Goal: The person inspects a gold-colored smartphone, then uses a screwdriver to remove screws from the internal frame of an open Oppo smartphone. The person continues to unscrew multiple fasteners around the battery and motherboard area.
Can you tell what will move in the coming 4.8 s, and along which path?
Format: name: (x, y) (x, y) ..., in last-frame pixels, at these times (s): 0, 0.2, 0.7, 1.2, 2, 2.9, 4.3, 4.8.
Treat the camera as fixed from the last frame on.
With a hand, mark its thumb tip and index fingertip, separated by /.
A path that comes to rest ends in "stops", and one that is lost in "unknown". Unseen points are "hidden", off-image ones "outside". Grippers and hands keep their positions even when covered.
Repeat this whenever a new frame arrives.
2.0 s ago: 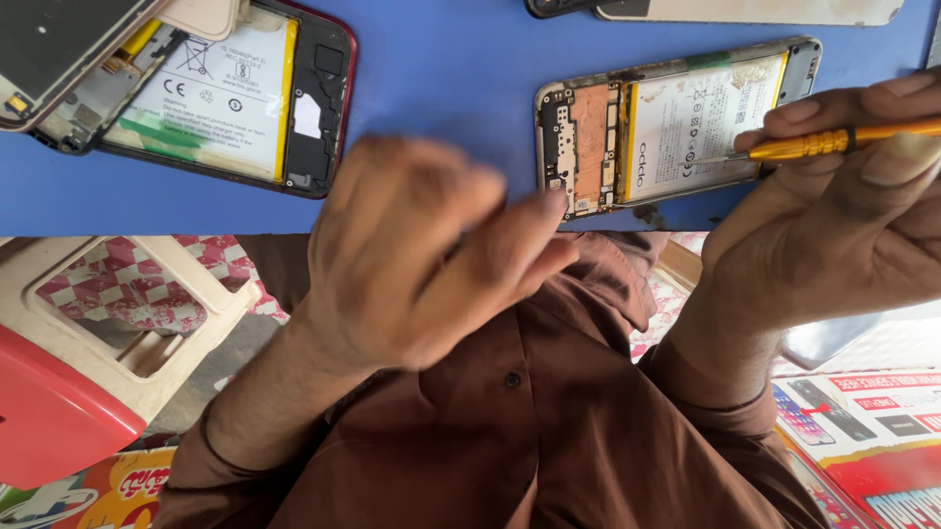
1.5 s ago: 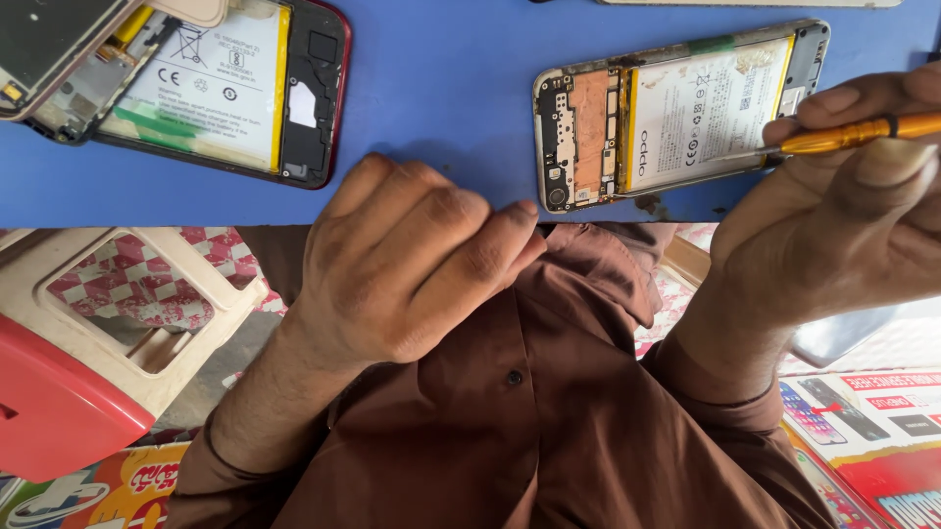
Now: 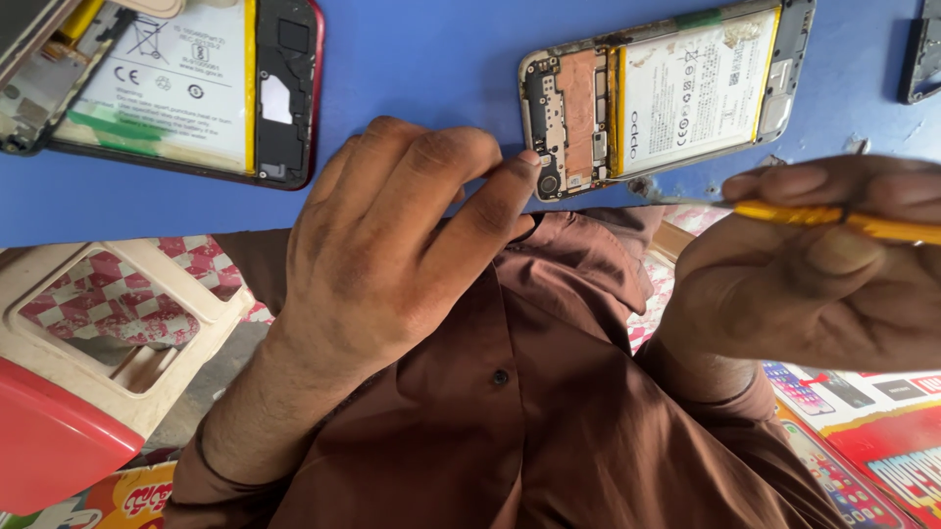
gold precision screwdriver: (838, 219) (864, 195) (774, 256) (735, 246) (745, 226) (700, 254) (642, 251) (661, 269)
open Oppo smartphone: (665, 97) (665, 97) (665, 99) (659, 106) (651, 105) (649, 110) (628, 104) (637, 102)
left hand: (528, 213)/(516, 166) (540, 220)/(519, 164) (515, 193)/(539, 165) (501, 202)/(505, 189) (508, 201)/(498, 185) (503, 200)/(485, 189) (505, 184)/(483, 174) (500, 177)/(493, 172)
right hand: (853, 235)/(881, 178) (933, 221)/(886, 197) (712, 214)/(780, 198) (658, 228)/(936, 208) (699, 203)/outside (642, 234)/(836, 278) (631, 235)/(741, 267) (577, 278)/(732, 282)

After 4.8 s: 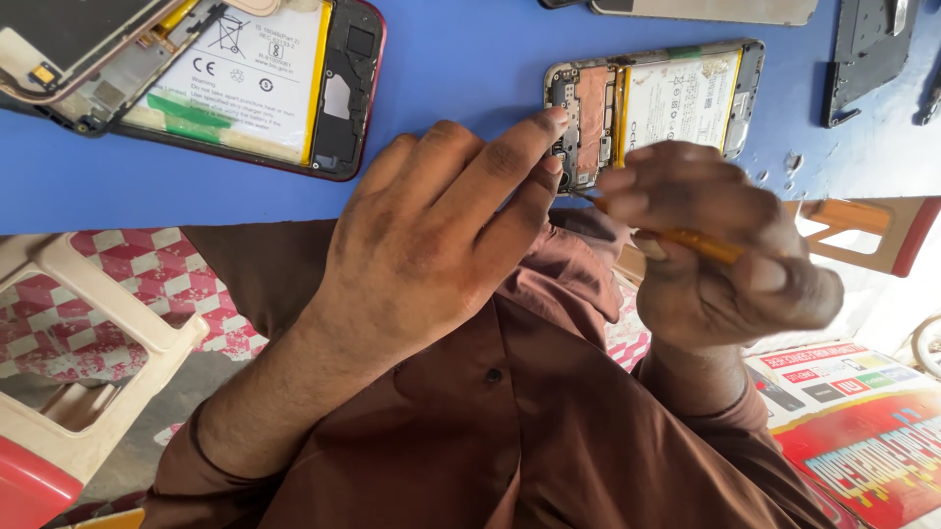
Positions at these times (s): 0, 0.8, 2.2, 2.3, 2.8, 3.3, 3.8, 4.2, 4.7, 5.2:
gold precision screwdriver: (691, 240) (706, 235) (711, 204) (713, 202) (705, 216) (741, 194) (790, 164) (861, 155) outside outside
open Oppo smartphone: (651, 115) (668, 116) (669, 114) (669, 113) (668, 110) (679, 105) (685, 100) (698, 89) stops
left hand: (534, 176)/(529, 170) (537, 191)/(538, 175) (538, 195)/(541, 176) (539, 199)/(544, 177) (564, 218)/(546, 175) (577, 188)/(589, 171) (586, 172)/(590, 172) (629, 172)/(611, 159) (795, 113)/(812, 113) (848, 99)/(888, 92)
right hand: (609, 258)/(759, 239) (605, 232)/(787, 213) (619, 228)/(835, 184) (621, 231)/(843, 182) (642, 216)/(812, 194) (664, 178)/(920, 151) (731, 173)/outside (830, 163)/outside outside outside

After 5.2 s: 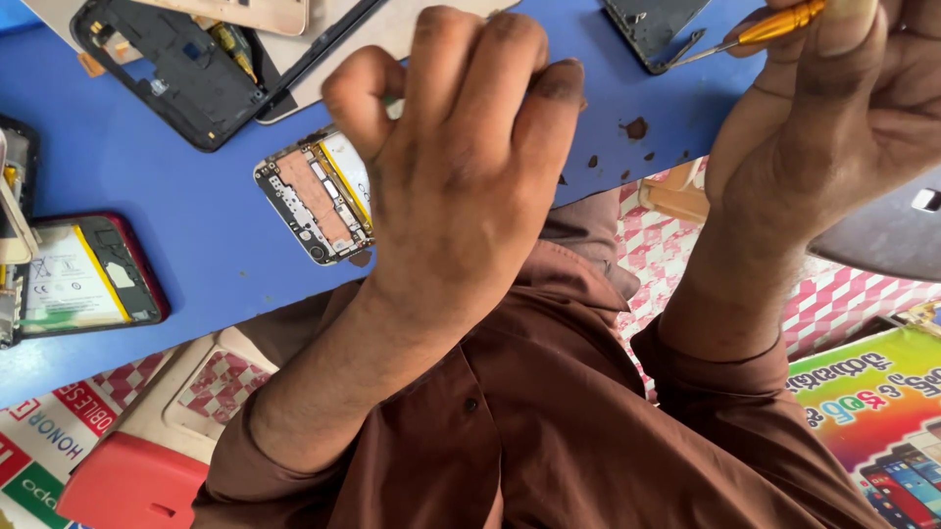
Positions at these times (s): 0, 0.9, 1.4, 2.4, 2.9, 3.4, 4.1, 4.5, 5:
gold precision screwdriver: (791, 21) (413, 225) (358, 168) (344, 200) (318, 222) (266, 258) (249, 246) (218, 283) (161, 271)
open Oppo smartphone: (335, 187) (320, 218) (247, 250) (218, 233) (211, 230) (212, 229) (231, 238) (248, 232) (261, 245)
left hand: (531, 102)/(548, 85) (345, 293)/(166, 245) (313, 298)/(91, 240) (234, 255)/(114, 220) (232, 255)/(116, 217) (238, 257)/(118, 216) (250, 254)/(118, 219) (276, 262)/(107, 214) (313, 304)/(90, 210)
right hand: outside (387, 235)/(420, 205) (289, 172)/(439, 68) (332, 200)/(367, 172) (315, 212)/(318, 204) (287, 238)/(220, 259) (281, 237)/(204, 254) (267, 260)/(134, 307) (236, 281)/(44, 282)

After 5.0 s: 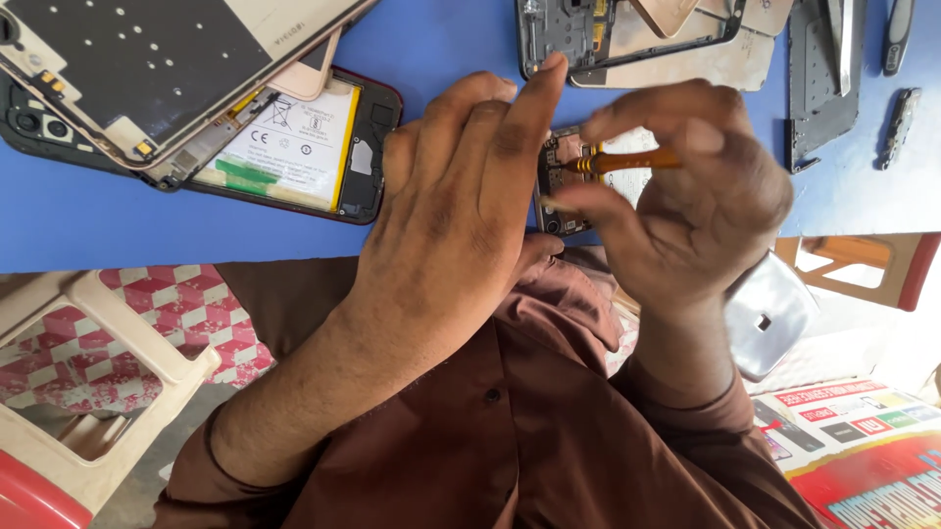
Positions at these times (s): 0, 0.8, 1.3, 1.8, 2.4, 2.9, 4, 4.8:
gold precision screwdriver: (632, 160) (638, 156) (636, 159) (660, 165) (723, 155) (762, 152) (761, 151) (727, 137)
open Oppo smartphone: (620, 176) (627, 170) (624, 172) (630, 171) (637, 168) (668, 169) (688, 174) (679, 177)
left hand: (555, 248)/(554, 71) (561, 243)/(560, 61) (562, 245)/(568, 69) (569, 249)/(565, 121) (555, 173)/(554, 162) (567, 145)/(572, 141) (567, 178)/(583, 165) (612, 137)/(566, 141)
right hand: (563, 198)/(686, 124) (569, 178)/(731, 91) (581, 175)/(724, 111) (625, 165)/(760, 116) (673, 173)/(859, 143) (703, 159)/(909, 112) (706, 156)/(882, 116) (704, 139)/(813, 98)

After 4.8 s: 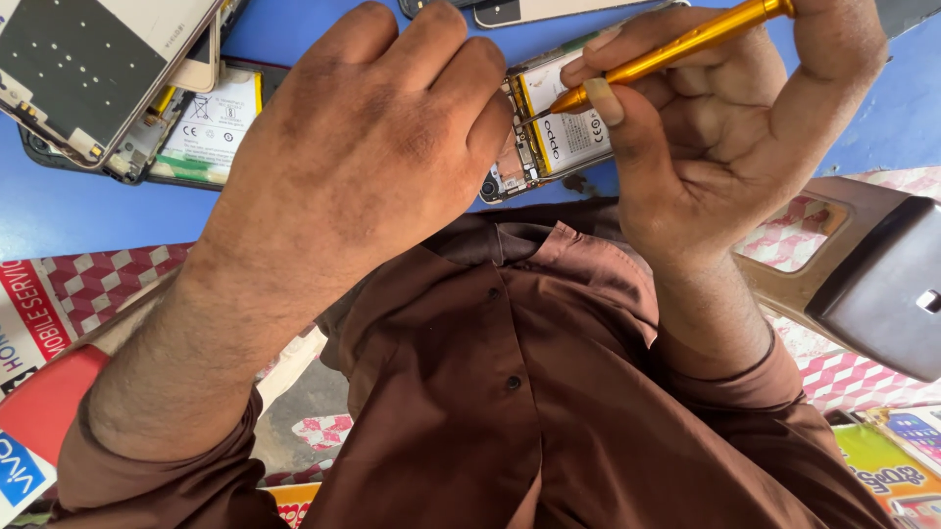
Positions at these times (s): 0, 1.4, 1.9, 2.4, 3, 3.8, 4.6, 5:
gold precision screwdriver: (662, 56) (637, 55) (645, 59) (645, 55) (643, 57) outside outside outside
open Oppo smartphone: (563, 118) (555, 123) (546, 125) (560, 122) (564, 131) (595, 115) stops
left hand: (487, 88)/(438, 104) (441, 104)/(439, 134) (429, 144)/(426, 129) (461, 116)/(448, 111) (462, 94)/(444, 116) (658, 110)/(668, 101) (771, 60)/(814, 56) (647, 142)/(668, 115)
right hand: (618, 65)/outside (589, 63)/outside (604, 67)/outside (602, 63)/outside (592, 92)/outside outside outside outside

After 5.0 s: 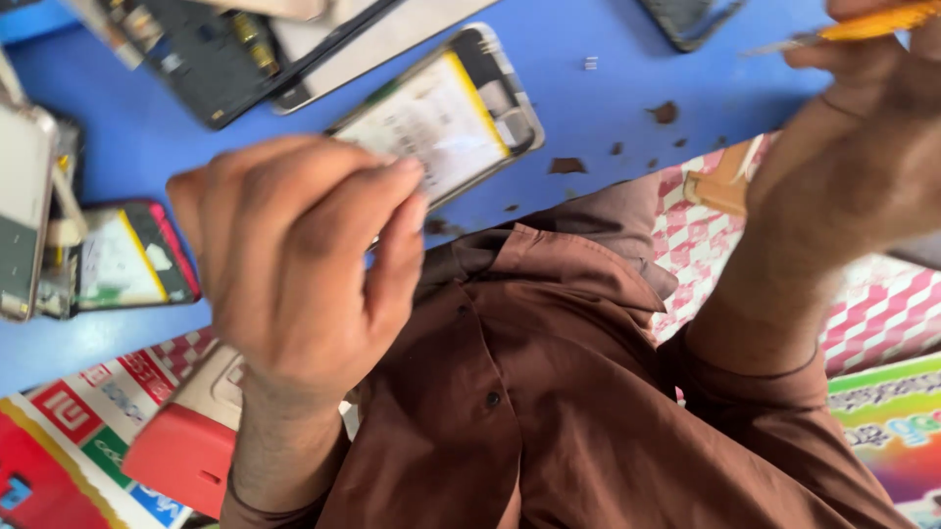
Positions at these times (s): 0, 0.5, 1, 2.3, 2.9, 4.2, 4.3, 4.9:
gold precision screwdriver: (875, 25) (578, 135) (328, 115) (235, 190) (207, 207) (130, 213) (109, 205) (135, 208)
open Oppo smartphone: (419, 135) (419, 135) (375, 180) (358, 185) (325, 200) (283, 217) (281, 214) (258, 225)
left hand: (420, 186)/(399, 169) (306, 257)/(258, 258) (265, 257)/(212, 240) (285, 256)/(266, 245) (269, 257)/(241, 246) (281, 259)/(217, 233) (284, 259)/(221, 236) (274, 254)/(218, 240)
right hand: (938, 50)/(891, 22) (551, 176)/(664, 96) (307, 127)/outside (268, 185)/(171, 180) (247, 186)/(126, 208) (203, 212)/outside (201, 214)/outside (201, 199)/outside

